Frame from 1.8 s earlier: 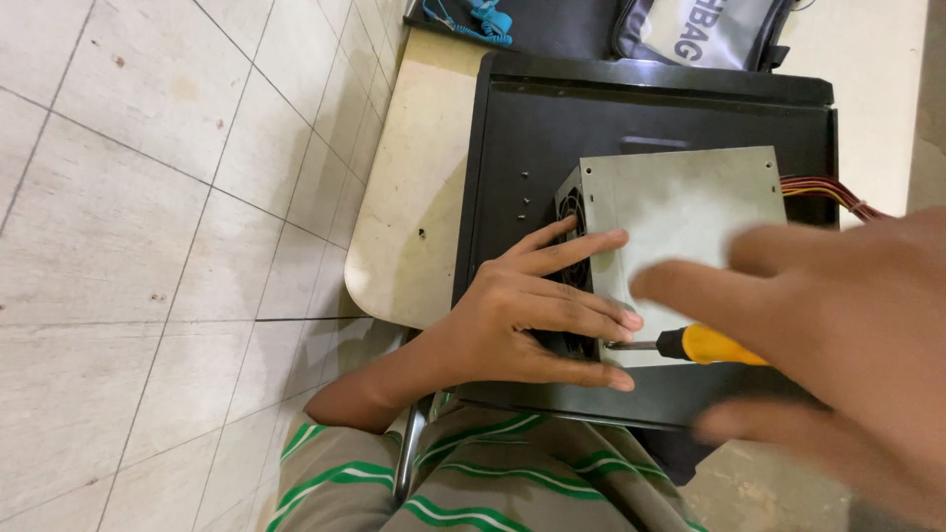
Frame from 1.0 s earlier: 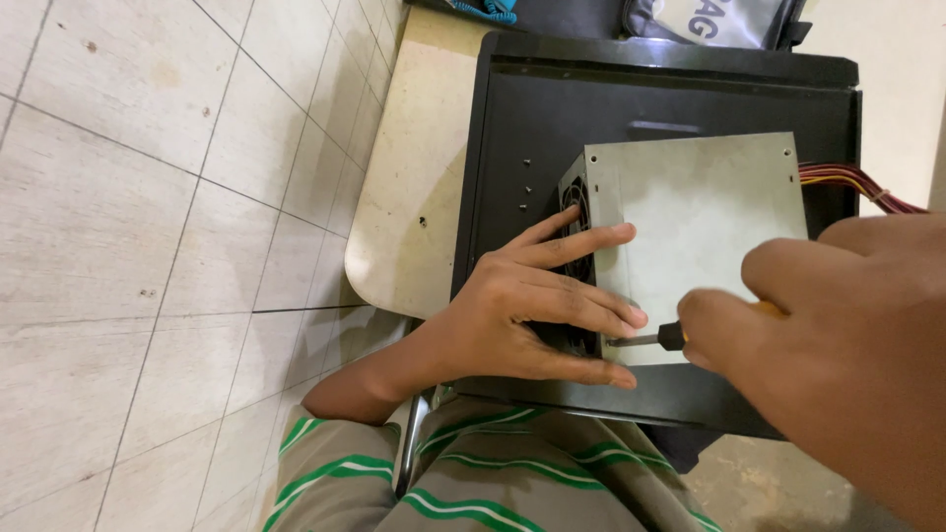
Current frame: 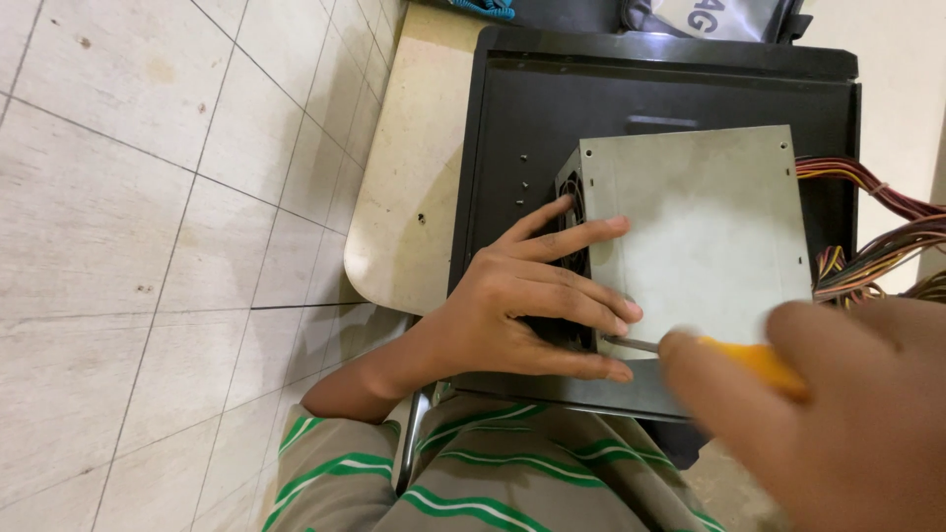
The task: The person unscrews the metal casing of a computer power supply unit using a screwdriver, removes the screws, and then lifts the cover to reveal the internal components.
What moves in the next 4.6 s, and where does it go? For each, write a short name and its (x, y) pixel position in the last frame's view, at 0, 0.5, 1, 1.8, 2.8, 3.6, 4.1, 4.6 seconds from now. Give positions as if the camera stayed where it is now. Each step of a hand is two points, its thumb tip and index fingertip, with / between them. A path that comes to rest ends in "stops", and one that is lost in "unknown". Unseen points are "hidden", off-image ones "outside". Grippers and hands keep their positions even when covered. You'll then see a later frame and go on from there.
yellow-handled screwdriver: (721, 356) (706, 346) (709, 328) (886, 255) (820, 274) (812, 283) (886, 388) (771, 353)
grey metal power supply cover: (695, 236) (694, 229) (689, 229) (685, 237) (659, 239) (659, 241) (659, 241) (661, 232)
small casing screw: (608, 337) hidden hidden hidden hidden (508, 186) hidden hidden
left hand: (624, 378)/(620, 336) (627, 359)/(617, 326) (630, 364)/(616, 323) (613, 333)/(616, 336) (622, 336)/(588, 322) (502, 171)/(494, 168) (601, 402)/(654, 173) (667, 358)/(739, 202)
right hand: (682, 391)/(740, 352) outside/(665, 303) (733, 343)/(664, 294) (820, 293)/(793, 213) (828, 288)/(862, 273) (817, 301)/(848, 280) (859, 369)/(855, 335) (798, 377)/(791, 340)

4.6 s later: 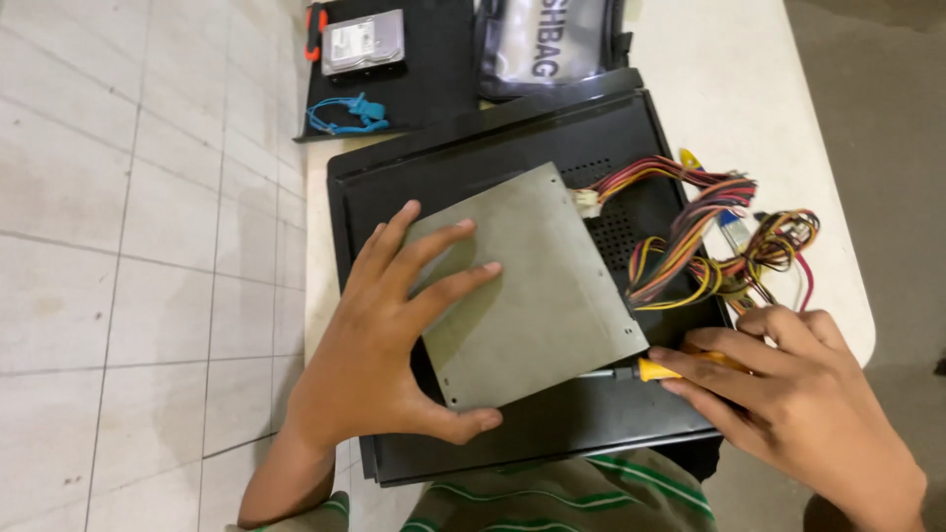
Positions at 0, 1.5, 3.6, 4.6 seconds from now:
yellow-handled screwdriver: (655, 369) (612, 409) stops
grey metal power supply cover: (525, 288) (531, 314) hidden (707, 103)
power supply unit with coloured cables: (528, 296) (506, 329) (502, 314) (495, 323)
left hand: (504, 421)/(500, 276) (466, 474)/(359, 291) (457, 449)/(355, 286) (455, 441)/(359, 292)
right hand: (679, 387)/(657, 355) (571, 444)/(409, 306) unknown

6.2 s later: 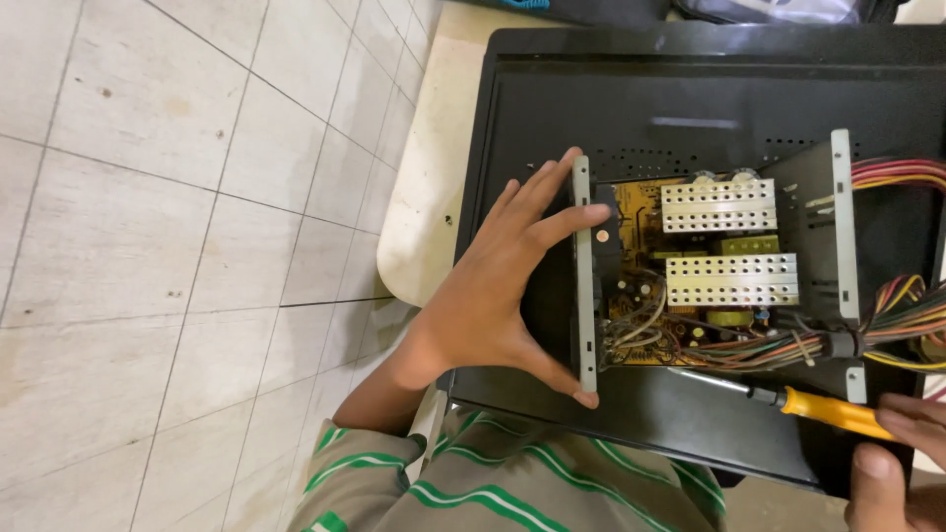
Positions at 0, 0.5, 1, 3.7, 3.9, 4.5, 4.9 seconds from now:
yellow-handled screwdriver: (798, 403) (810, 397) (826, 438) (826, 438) (826, 438) outside (713, 527)
power supply unit with coloured cables: (709, 266) (718, 266) (745, 271) (712, 199) (706, 205) (732, 228) (711, 221)
left hand: (594, 408)/(607, 210) (595, 404)/(599, 189) (601, 265)/(592, 157) (676, 348)/(633, 271) (660, 355)/(625, 279) (783, 346)/(644, 295) (883, 336)/(918, 382)
right hand: (869, 448)/(875, 417) (845, 426)/(861, 401) (839, 389)/(933, 311) unknown

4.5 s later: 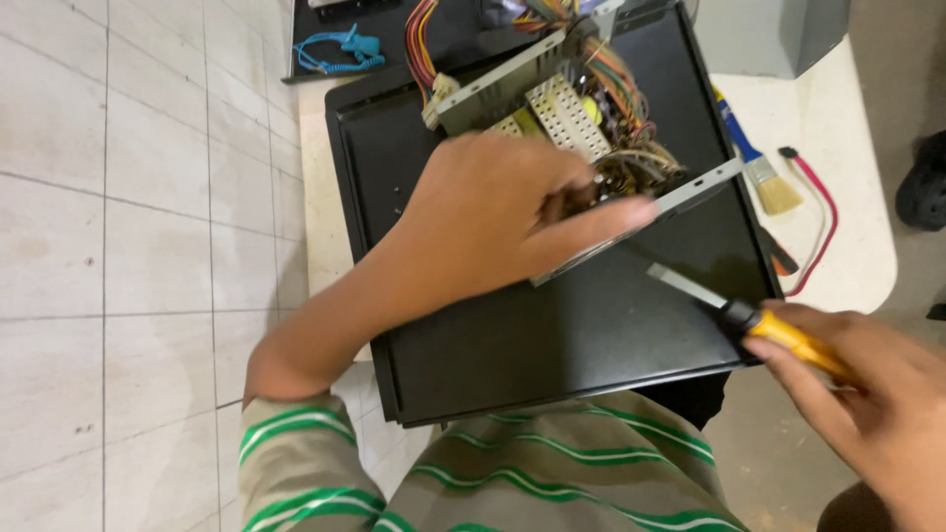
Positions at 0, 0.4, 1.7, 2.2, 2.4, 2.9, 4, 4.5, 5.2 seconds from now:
yellow-handled screwdriver: (769, 328) (620, 362) (621, 347) (604, 340) (621, 347) (620, 341) (632, 344) stops
power supply unit with coloured cables: (569, 148) (550, 148) (555, 135) (552, 140) (549, 140) (543, 143) stops
left hand: (639, 218)/(539, 233) (691, 174)/(741, 202) (668, 162)/(707, 246) (656, 170)/(704, 256) (658, 169)/(697, 259) (648, 175)/(688, 266) (635, 172)/(673, 268) (635, 173)/(672, 271) (622, 188)/(662, 251)
right hand: (757, 356)/(775, 313) (654, 372)/(661, 344) (662, 387)/(653, 357) (654, 374)/(671, 352) (684, 387)/(668, 406) (662, 385)/(687, 360) (682, 404)/(718, 394) (677, 400)/(721, 394) (677, 381)/(701, 387)

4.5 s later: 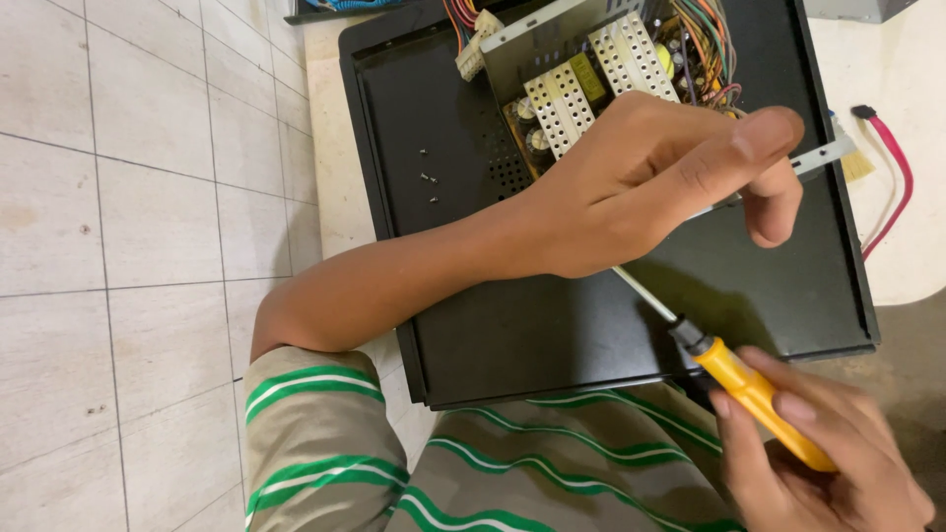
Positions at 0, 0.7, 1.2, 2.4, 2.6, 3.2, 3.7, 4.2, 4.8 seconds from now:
yellow-handled screwdriver: (712, 356) (714, 346) (707, 350) (754, 317) (750, 319) (733, 324) (742, 311) (752, 314) (758, 318)
power supply unit with coloured cables: (615, 96) (614, 103) (621, 127) (626, 120) (625, 122) (628, 121) (621, 88) (631, 93) (628, 93)
left hand: (778, 139)/(764, 263) (748, 161)/(756, 238) (603, 271)/(611, 262) (598, 267)/(595, 265) (591, 258)/(580, 270) (602, 289)/(597, 286) (864, 182)/(914, 181) (910, 215)/(921, 233) (904, 211)/(920, 226)
right hand: (722, 394)/(779, 393) (725, 374)/(754, 382) (723, 378)/(749, 387) (769, 333)/(787, 341) (765, 336)/(783, 345) (728, 346)/(777, 330) (773, 347)/(774, 344) (768, 346)/(790, 346) (756, 373)/(833, 334)

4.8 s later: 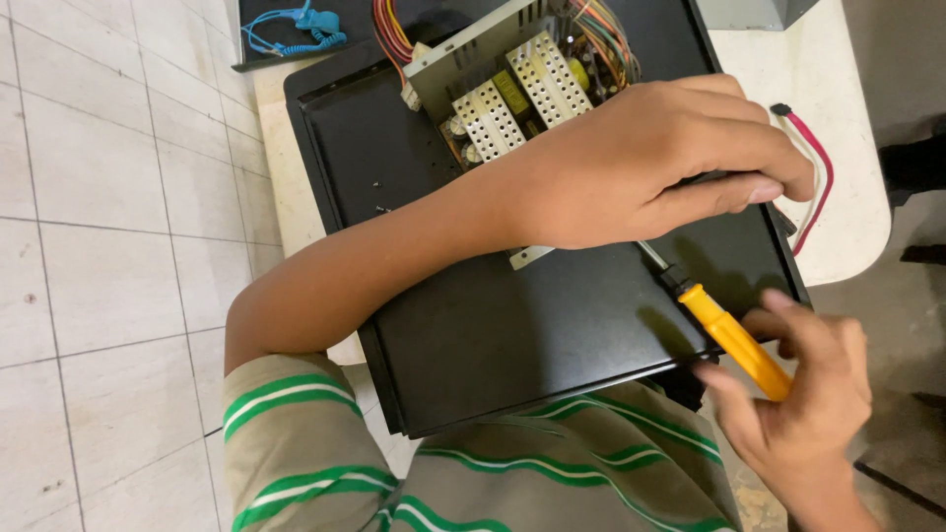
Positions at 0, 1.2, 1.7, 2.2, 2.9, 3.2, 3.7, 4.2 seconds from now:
yellow-handled screwdriver: (698, 303) (696, 312) (718, 295) (646, 333) (623, 360) stops
power supply unit with coloured cables: (535, 112) (529, 117) (526, 118) (531, 120) (549, 132) (567, 162) (559, 141) (549, 144)
left hand: (771, 193)/(791, 204) (763, 197)/(783, 207) (762, 197)/(782, 210) (768, 199)/(804, 203) (759, 229)/(844, 212) (745, 314)/(719, 296) (720, 279)/(726, 266) (598, 255)/(574, 229)
right hand: (701, 354)/(760, 310) (711, 374)/(765, 312) (764, 325)/(794, 298) (691, 344)/(688, 330) (685, 275)/(706, 288) (726, 306)/(731, 283) (733, 294)/(737, 276) (715, 241)/(768, 138)

